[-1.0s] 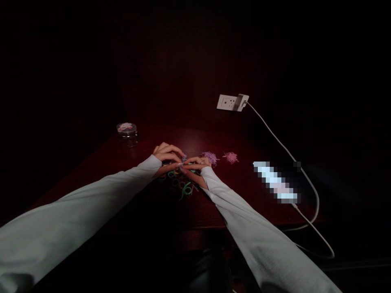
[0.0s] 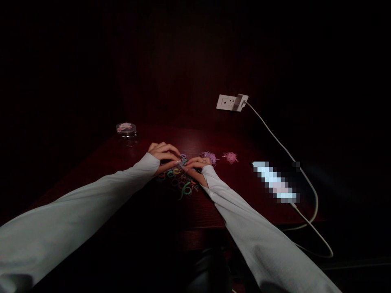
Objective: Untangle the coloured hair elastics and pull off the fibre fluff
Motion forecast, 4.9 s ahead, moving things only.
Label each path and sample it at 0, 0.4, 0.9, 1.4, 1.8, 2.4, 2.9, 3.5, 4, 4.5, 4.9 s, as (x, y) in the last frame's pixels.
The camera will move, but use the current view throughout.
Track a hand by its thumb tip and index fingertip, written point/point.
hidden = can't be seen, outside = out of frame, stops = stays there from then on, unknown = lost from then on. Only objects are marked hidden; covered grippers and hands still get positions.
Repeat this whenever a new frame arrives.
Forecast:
left hand: (180, 161)/(179, 163) (179, 161)/(179, 163) (180, 164)/(179, 165) (176, 157)/(175, 161) (177, 156)/(177, 160) (181, 162)/(180, 164) (182, 171)/(185, 162) (180, 177)/(182, 177) (179, 173)/(180, 176) (185, 197)/(190, 194) (179, 191)/(184, 188)
right hand: (183, 168)/(182, 170) (184, 168)/(183, 168) (183, 170)/(182, 169) (181, 169)/(181, 171) (184, 166)/(183, 165) (186, 163)/(185, 165) (216, 152)/(216, 157) (196, 165)/(193, 168) (195, 173)/(193, 184) (194, 183)/(190, 182) (192, 186)/(188, 183)

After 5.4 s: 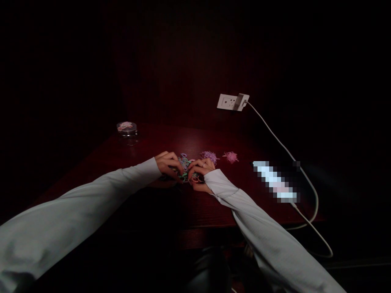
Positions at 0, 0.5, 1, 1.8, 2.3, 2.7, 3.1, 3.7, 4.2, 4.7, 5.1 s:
left hand: (179, 182)/(182, 185) (187, 182)/(183, 175) (190, 184)/(180, 178) (186, 170)/(182, 173) (185, 169)/(182, 172) (183, 167)/(186, 163) (179, 163)/(184, 158) (176, 157)/(180, 153) (176, 158)/(180, 153) (176, 155)/(186, 155) (181, 166)/(186, 157)
right hand: (190, 183)/(188, 180) (191, 178)/(190, 175) (188, 176)/(187, 174) (188, 174)/(184, 170) (185, 173)/(184, 175) (200, 157)/(199, 160) (212, 154)/(213, 155) (214, 153)/(215, 156) (214, 150)/(210, 152) (199, 163)/(197, 159) (194, 162)/(189, 159)

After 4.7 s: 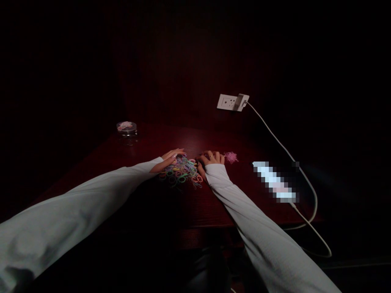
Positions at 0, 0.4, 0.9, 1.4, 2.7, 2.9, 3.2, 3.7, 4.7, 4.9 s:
left hand: (175, 154)/(185, 155) (180, 165)/(186, 157) (179, 168)/(181, 158) (175, 161)/(176, 157) (178, 158)/(182, 158) (181, 166)/(184, 162) (181, 169)/(182, 166) (180, 166)/(179, 167) (181, 162)/(178, 164) (181, 161)/(177, 165)
right hand: (198, 163)/(197, 159) (193, 162)/(189, 159) (184, 171)/(183, 160) (188, 169)/(183, 164) (186, 165)/(182, 164) (188, 166)/(183, 165) (190, 166)/(184, 163) (190, 170)/(185, 164) (186, 171)/(186, 170) (185, 171)/(187, 169)

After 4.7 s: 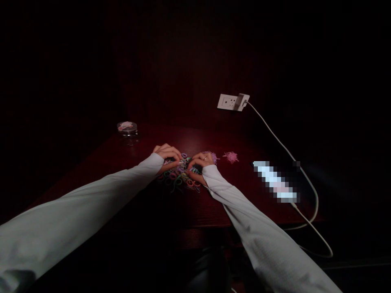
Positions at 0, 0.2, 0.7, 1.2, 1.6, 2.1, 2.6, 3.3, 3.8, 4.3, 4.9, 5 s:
left hand: (181, 162)/(179, 165) (182, 162)/(178, 165) (182, 163)/(178, 166) (180, 164)/(177, 166) (179, 160)/(177, 165) (181, 167)/(177, 169) (181, 162)/(179, 164) (182, 162)/(182, 165) (175, 155)/(177, 155) (175, 156)/(178, 155) (179, 168)/(181, 160) (178, 167)/(181, 160)
right hand: (186, 172)/(187, 170) (186, 172)/(188, 169) (185, 170)/(185, 169) (180, 176)/(180, 166) (180, 175)/(179, 168) (182, 170)/(181, 167) (181, 171)/(181, 166) (182, 166)/(182, 166) (215, 153)/(216, 154) (221, 148)/(219, 152) (193, 163)/(190, 161) (194, 162)/(190, 161)

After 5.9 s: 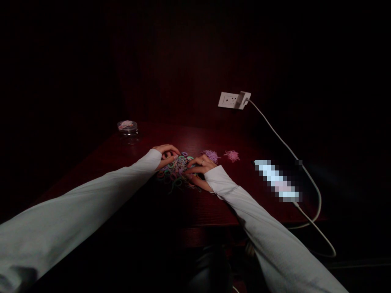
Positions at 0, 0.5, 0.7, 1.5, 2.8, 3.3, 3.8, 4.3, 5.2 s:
left hand: (176, 156)/(178, 155) (177, 154)/(179, 154) (178, 155)/(179, 154) (175, 159)/(175, 160) (180, 158)/(178, 161) (180, 158)/(179, 161) (181, 159)/(179, 163) (181, 161)/(180, 163) (175, 151)/(171, 157)
right hand: (185, 175)/(183, 174) (191, 167)/(185, 162) (190, 167)/(185, 162) (189, 170)/(183, 165) (184, 163)/(184, 162) (188, 160)/(186, 161) (192, 155)/(191, 158) (235, 148)/(234, 151) (196, 162)/(194, 159)

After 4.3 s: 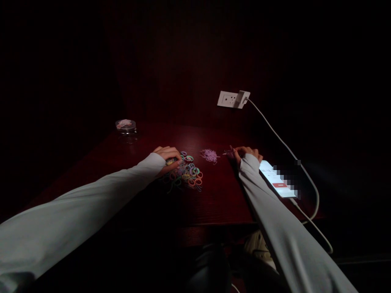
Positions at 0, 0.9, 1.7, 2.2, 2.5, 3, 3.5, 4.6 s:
left hand: (181, 161)/(180, 163) (175, 151)/(170, 157) (180, 169)/(180, 166) (178, 159)/(177, 161) (178, 158)/(177, 160) (180, 156)/(179, 159) (182, 159)/(181, 161) (180, 160)/(181, 161)
right hand: (234, 148)/(234, 151) (196, 162)/(194, 158) (192, 174)/(188, 163) (192, 168)/(189, 165) (190, 169)/(187, 167) (188, 161)/(188, 158) (185, 162)/(183, 162) (223, 146)/(214, 146)

